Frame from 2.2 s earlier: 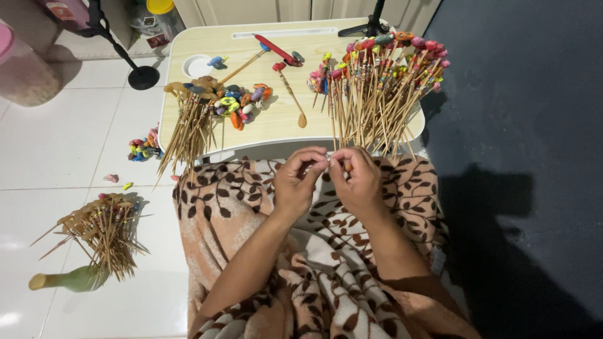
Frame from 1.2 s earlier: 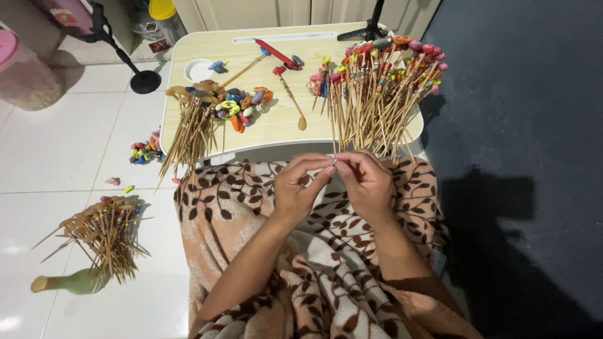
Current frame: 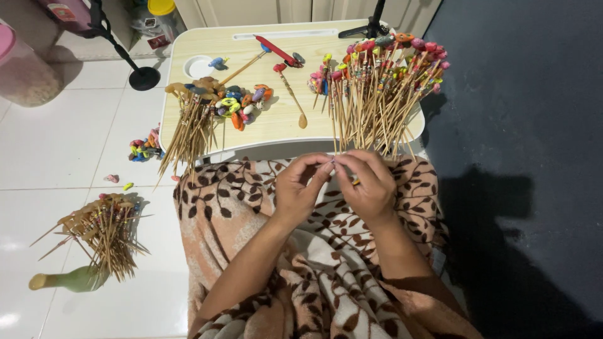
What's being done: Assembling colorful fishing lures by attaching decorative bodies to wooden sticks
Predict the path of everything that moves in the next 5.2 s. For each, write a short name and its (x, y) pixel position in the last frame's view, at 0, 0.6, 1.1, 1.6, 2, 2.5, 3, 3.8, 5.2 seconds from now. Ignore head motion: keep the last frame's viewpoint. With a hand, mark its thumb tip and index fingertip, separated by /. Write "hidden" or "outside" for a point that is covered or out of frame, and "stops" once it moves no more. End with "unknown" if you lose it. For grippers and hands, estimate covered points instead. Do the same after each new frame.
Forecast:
small lavender rubber lure body: (333, 160) (336, 161) (337, 163) (341, 160) (338, 157) (333, 162) (270, 111) (256, 95) (259, 94)
wooden stick with pinkish-red tip: (288, 88) (288, 88) (288, 88) (288, 88) (288, 88) (288, 88) (288, 88) (289, 89) (344, 134)
thin yellow hand tool: (355, 182) (366, 176) (368, 177) (373, 174) (373, 171) (367, 172) (354, 149) hidden (394, 145)
left hand: (331, 168)/(329, 160) (331, 167)/(330, 152) (328, 169)/(328, 160) (333, 170)/(328, 150) (331, 171)/(325, 156) (334, 173)/(324, 160) (271, 118)/(269, 109) (261, 111)/(259, 111) (315, 151)/(310, 130)
right hand: (339, 160)/(337, 156) (339, 164)/(339, 154) (340, 164)/(340, 155) (348, 162)/(350, 147) (348, 161)/(350, 146) (337, 164)/(340, 151) (330, 145)/(334, 136) (298, 118)/(306, 116) (382, 126)/(375, 123)

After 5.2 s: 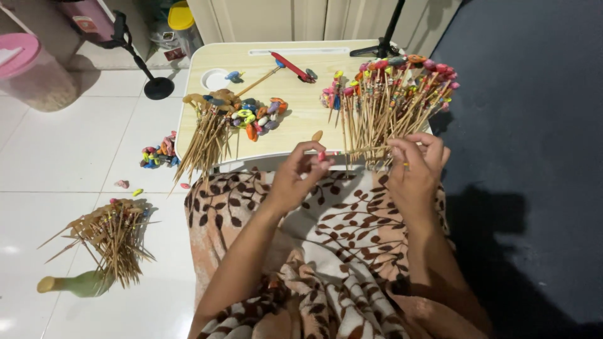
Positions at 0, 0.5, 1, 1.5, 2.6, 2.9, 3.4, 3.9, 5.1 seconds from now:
wooden stick with pinkish-red tip: (358, 152) (358, 165) (363, 170) (364, 167) (391, 209) (390, 173) (354, 175) (372, 210) (387, 194)
thin yellow hand tool: (406, 165) (368, 174) (350, 174) (350, 176) (351, 186) (345, 176) (344, 183) (361, 181) (351, 176)
left hand: (328, 167)/(323, 147) (338, 172)/(330, 160) (346, 184)/(342, 164) (346, 181)/(342, 162) (344, 187)/(352, 170) (344, 180)/(343, 159) (340, 190)/(343, 183) (338, 187)/(347, 175) (345, 178)/(348, 163)
right hand: (394, 145)/(388, 143) (367, 175)/(365, 158) (353, 176)/(354, 176) (357, 175)/(349, 172) (359, 182)/(355, 186) (352, 181)/(346, 179) (358, 186)/(359, 190) (351, 184)/(347, 180) (351, 181)/(357, 183)

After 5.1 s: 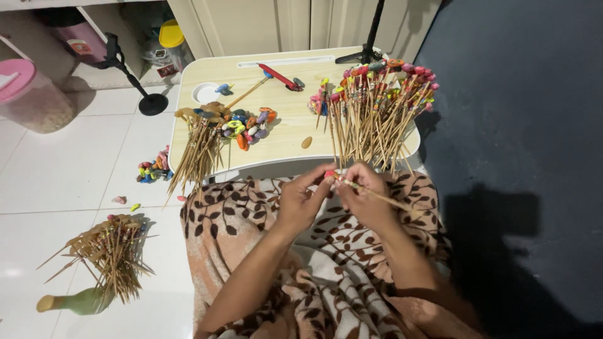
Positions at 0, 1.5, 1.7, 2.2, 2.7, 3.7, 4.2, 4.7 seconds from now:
wooden stick with pinkish-red tip: (372, 193) (338, 175) (355, 192) (337, 192) (343, 166) (303, 168) (312, 175) (314, 173)
thin yellow hand tool: (338, 178) hidden hidden hidden hidden (359, 177) (353, 175) (350, 170)
left hand: (331, 180)/(333, 165) (324, 180)/(324, 170) (328, 182)/(320, 172) (329, 184)/(331, 169) (328, 177)/(316, 181) (342, 193)/(337, 177) (343, 191)/(339, 177) (347, 193)/(346, 177)
right hand: (338, 182)/(345, 184) (341, 180)/(335, 168) (328, 188)/(327, 166) (328, 185)/(332, 182) (327, 184)/(341, 187) (340, 181)/(338, 180) (343, 184)/(337, 180) (345, 185)/(339, 173)

